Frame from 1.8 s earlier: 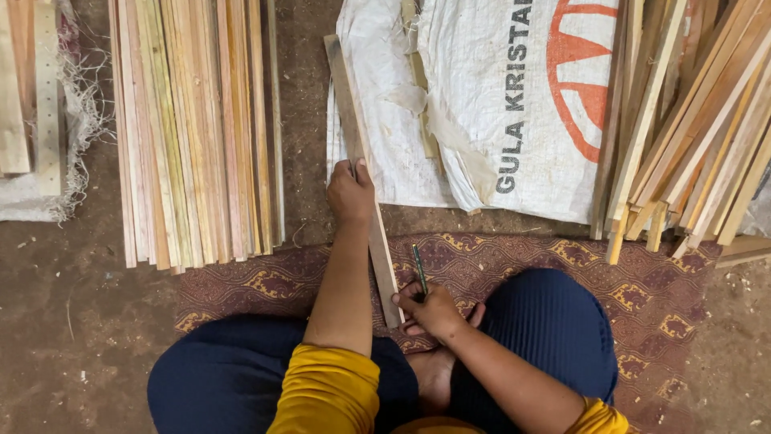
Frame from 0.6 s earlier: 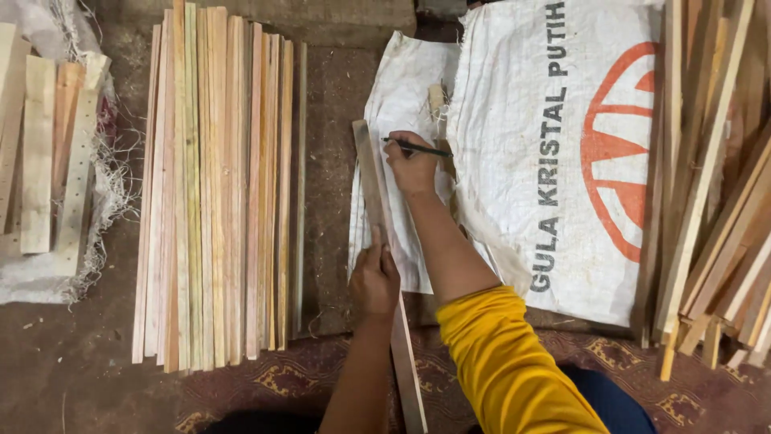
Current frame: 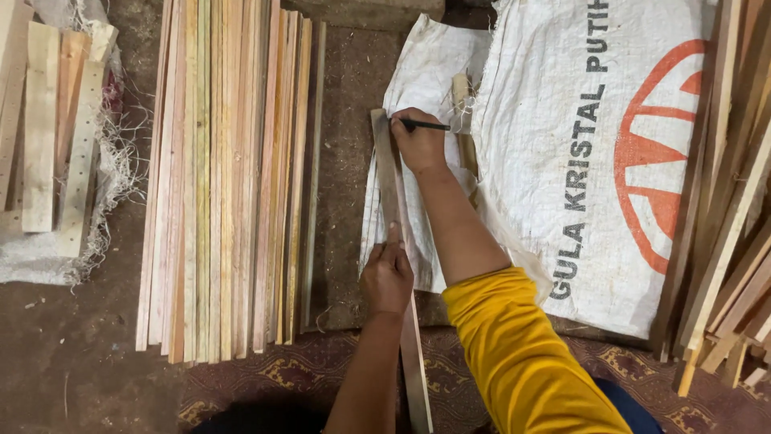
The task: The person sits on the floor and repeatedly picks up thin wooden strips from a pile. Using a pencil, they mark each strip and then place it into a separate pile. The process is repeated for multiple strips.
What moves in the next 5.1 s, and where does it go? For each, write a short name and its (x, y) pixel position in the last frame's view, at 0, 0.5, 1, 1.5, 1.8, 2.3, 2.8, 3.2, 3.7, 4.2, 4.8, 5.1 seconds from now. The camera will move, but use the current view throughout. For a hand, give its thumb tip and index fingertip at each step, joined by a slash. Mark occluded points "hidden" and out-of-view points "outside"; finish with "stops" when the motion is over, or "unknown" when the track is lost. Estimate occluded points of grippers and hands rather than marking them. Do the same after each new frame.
dark green pencil: (420, 124) (440, 231) (455, 225) (447, 246) (448, 250) (453, 316) outside (469, 390) (435, 380) (475, 380) (368, 200) (338, 131)
long flat metal ruler: (398, 263) (398, 250) (399, 255) (400, 245) (401, 243) (400, 244) (400, 245) (395, 252) (396, 256) (395, 249) stops
thin pale wooden strip: (407, 263) (407, 250) (406, 251) (408, 242) (410, 239) (408, 239) (406, 238) (405, 241) (414, 244) (421, 272) (358, 201) (328, 132)
left hand: (398, 247)/(397, 226) (400, 243)/(398, 219) (406, 245)/(406, 252) (406, 242)/(407, 237) (401, 244)/(401, 221) (400, 242)/(400, 220) (402, 240)/(405, 231) (397, 244)/(376, 221) (405, 282)/(400, 270) (424, 336)/(418, 316) (358, 330)/(341, 299) (314, 288)/(304, 273)
right hand: (395, 122)/(393, 120) (410, 228)/(410, 226) (428, 220)/(421, 222) (421, 235)/(417, 235) (424, 236)/(415, 233) (425, 298)/(421, 297) (439, 433)/(434, 429) (457, 402)/(450, 407) (427, 407)/(440, 396) (444, 404)/(448, 404) (340, 226)/(350, 235) (303, 158)/(322, 160)

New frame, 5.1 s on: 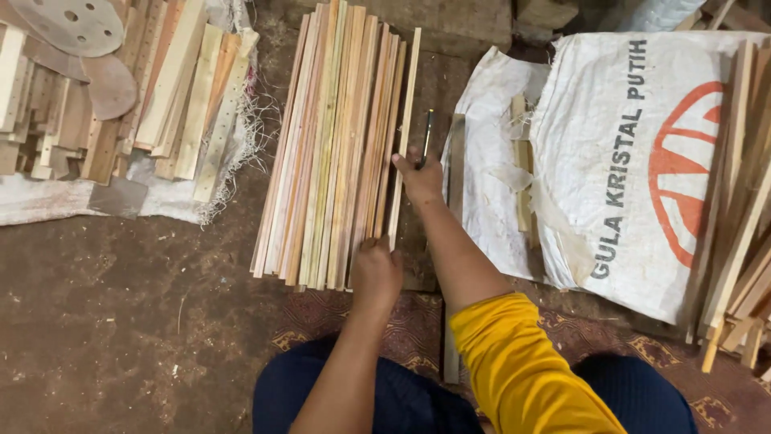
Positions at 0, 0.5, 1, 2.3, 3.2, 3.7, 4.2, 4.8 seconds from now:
dark green pencil: (426, 139) (414, 136) (414, 144) (742, 318) (526, 321) (463, 338) (506, 327) (451, 334)
long flat metal ruler: (454, 241) (454, 241) (454, 241) (454, 241) (454, 241) (460, 246) (492, 225) (443, 226)
thin pale wooden strip: (404, 145) (391, 143) (390, 153) (423, 179) stops
thin whitish wooden strip: (747, 229) (747, 229) (747, 229) outside (536, 233) (470, 243) (468, 247) (471, 239)
left hand: (396, 255)/(388, 243) (397, 250)/(397, 245) (418, 283)/(421, 288) (599, 330)/(597, 307) (472, 298)/(465, 282) (446, 295)/(438, 282) (458, 300)/(448, 291) (455, 230)/(449, 221)
right hand: (397, 156)/(408, 161) (395, 153)/(402, 149) (394, 157)/(401, 161) (709, 330)/(742, 330) (513, 338)/(512, 349) (461, 360)/(474, 352) (492, 346)/(509, 339) (454, 349)/(473, 338)

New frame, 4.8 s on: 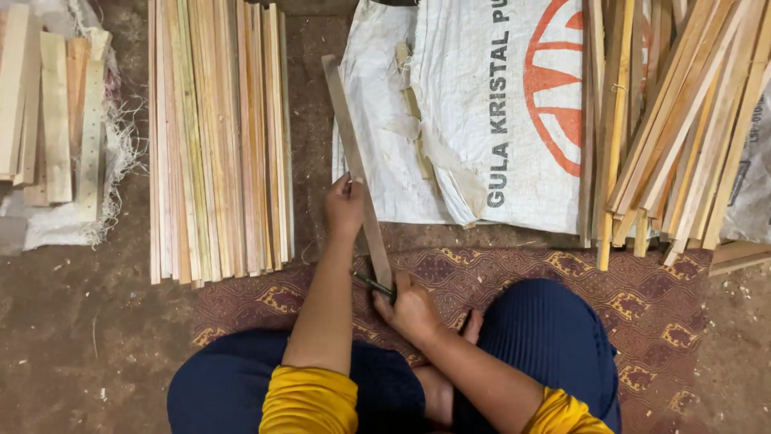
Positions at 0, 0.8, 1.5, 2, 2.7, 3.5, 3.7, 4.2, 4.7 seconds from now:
dark green pencil: (373, 285) (385, 279) (402, 276) (400, 276) (401, 278) stops
right hand: (377, 298)/(396, 283) (391, 299)/(395, 281) (398, 291)/(391, 289) (395, 291)/(388, 295) (396, 294)/(390, 297) (395, 294)/(389, 295) stops

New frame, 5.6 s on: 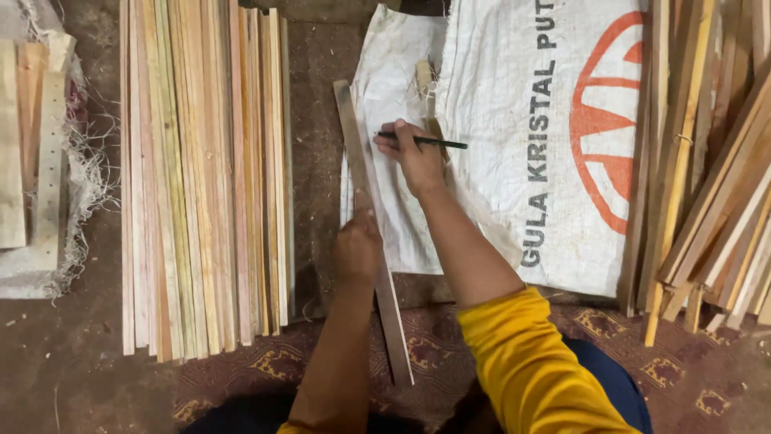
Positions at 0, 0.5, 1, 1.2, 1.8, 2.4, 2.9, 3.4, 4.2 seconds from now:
dark green pencil: (422, 140) (390, 85) (386, 100) (393, 135) (423, 258) (443, 367) (451, 320) (397, 340) (421, 259)
long flat metal ruler: (370, 229) (372, 226) (372, 227) (372, 225) (369, 212) (370, 215) (371, 217) (358, 220) (356, 213)
thin whitish wooden strip: (379, 231) (364, 210) (360, 215) (362, 217) (372, 223) (378, 235) (381, 240) (379, 246) (358, 325)
left hand: (371, 217)/(366, 212) (370, 214)/(358, 185) (372, 215)/(360, 184) (372, 212)/(358, 183) (371, 208)/(358, 184) (370, 206)/(357, 185) (368, 208)/(360, 185) (353, 212)/(338, 211) (385, 340)/(366, 316)
right hand: (402, 122)/(385, 128) (362, 85)/(361, 83) (362, 105)/(360, 109) (367, 139)/(366, 141) (391, 256)/(392, 256) (411, 363)/(409, 359) (436, 341)/(427, 350) (392, 365)/(410, 347) (395, 279)/(395, 292)

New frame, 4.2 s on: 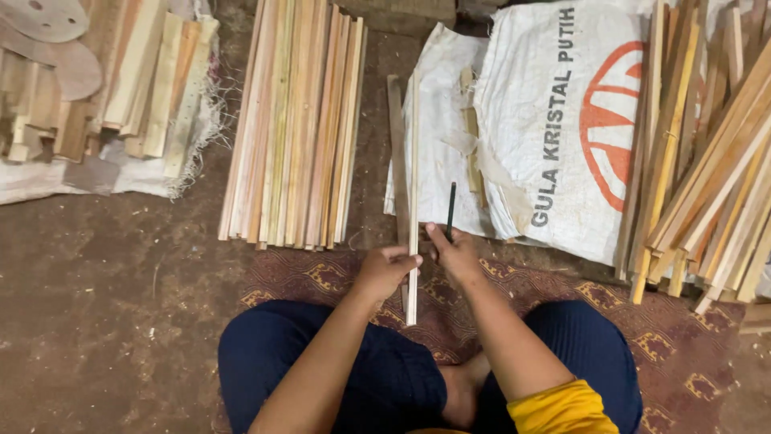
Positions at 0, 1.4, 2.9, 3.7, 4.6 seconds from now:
dark green pencil: (451, 212) (318, 100) (717, 252) (739, 273) (403, 276)
thin whitish wooden strip: (413, 199) (287, 92) (335, 137) stops
thin tan wooden strip: hidden hidden (760, 144) (758, 171) (380, 191)
left hand: (417, 260)/(401, 252) (297, 200)/(296, 195) (549, 267)/(555, 237) (707, 223)/(702, 214) (383, 243)/(375, 235)
right hand: (428, 225)/(427, 238) (304, 126)/(312, 129) (682, 253)/(713, 255) (683, 256)/(684, 257) (403, 290)/(424, 275)

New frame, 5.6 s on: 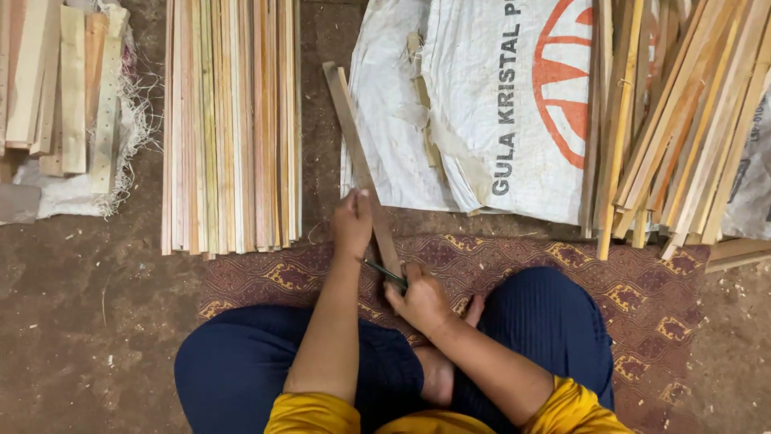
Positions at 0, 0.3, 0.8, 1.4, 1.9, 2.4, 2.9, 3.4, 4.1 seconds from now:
dark green pencil: (384, 272) (371, 279) (412, 259) (417, 268) (418, 266) (417, 268) (416, 266) (394, 244) (388, 248)
left hand: (367, 197)/(365, 193) (365, 183)/(355, 179) (364, 190)/(351, 181) (361, 188)/(349, 180) (362, 190)/(347, 181) (362, 189)/(348, 180) (364, 191)/(349, 180) (364, 193)/(350, 184) (361, 196)/(350, 191)
right hand: (388, 289)/(406, 277) (377, 292)/(396, 278) (410, 271)/(414, 276) (408, 281)/(403, 284) (408, 280)/(403, 284) (408, 281)/(403, 285) (407, 280)/(401, 285) (385, 261)/(384, 249) (378, 263)/(380, 258)

